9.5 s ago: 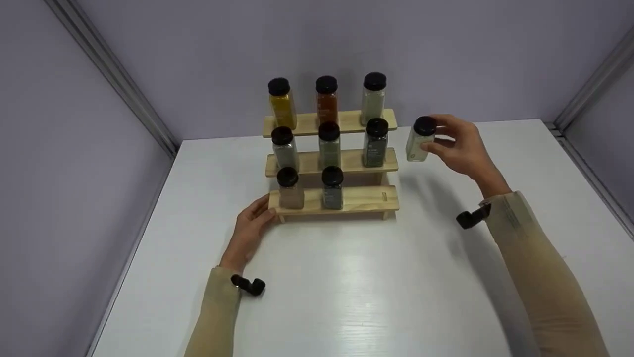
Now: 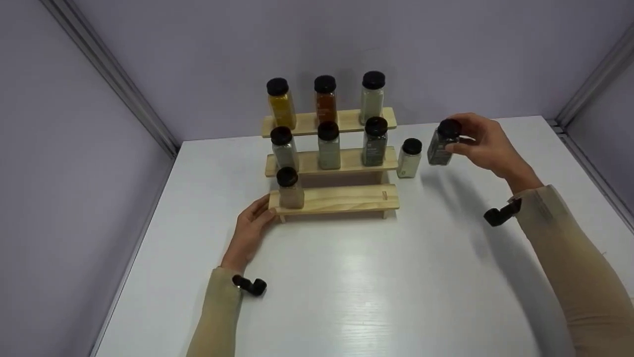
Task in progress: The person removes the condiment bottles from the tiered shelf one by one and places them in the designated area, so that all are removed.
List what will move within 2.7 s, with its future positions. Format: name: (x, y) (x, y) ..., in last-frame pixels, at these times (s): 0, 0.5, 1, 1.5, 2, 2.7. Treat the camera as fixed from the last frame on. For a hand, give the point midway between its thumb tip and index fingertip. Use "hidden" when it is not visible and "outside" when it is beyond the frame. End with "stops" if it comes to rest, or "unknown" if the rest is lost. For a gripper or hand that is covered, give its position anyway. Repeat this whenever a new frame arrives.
black-capped bottle of dark gray spice: (443, 143) (439, 145) (437, 152) (434, 157) stops
right hand: (444, 134) (440, 137) (437, 145) (436, 150) (437, 149) (439, 146)

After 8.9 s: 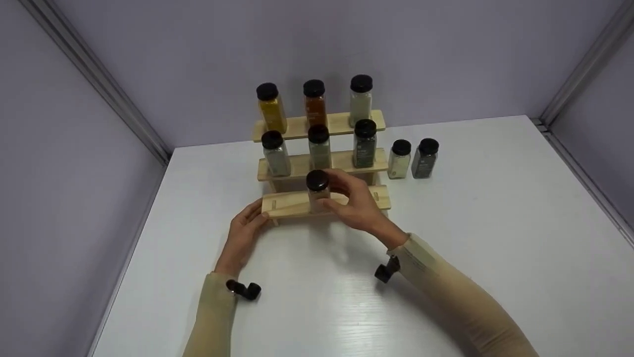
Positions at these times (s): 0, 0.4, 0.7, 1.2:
black-capped bottle of brown spice: (319, 191) (342, 183) (361, 179) (388, 169)
right hand: (319, 185) (340, 178) (360, 172) (387, 164)

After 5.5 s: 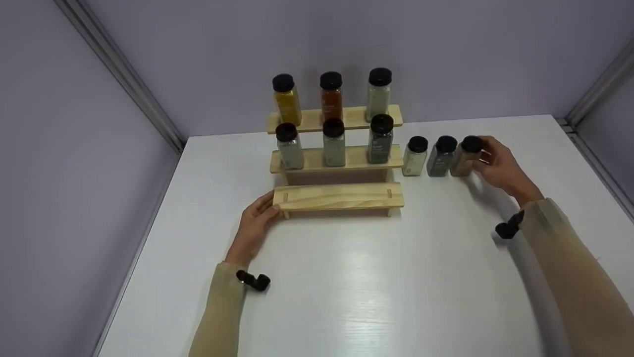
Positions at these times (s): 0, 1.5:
black-capped bottle of brown spice: (466, 157) (461, 170)
right hand: (467, 151) (422, 125)

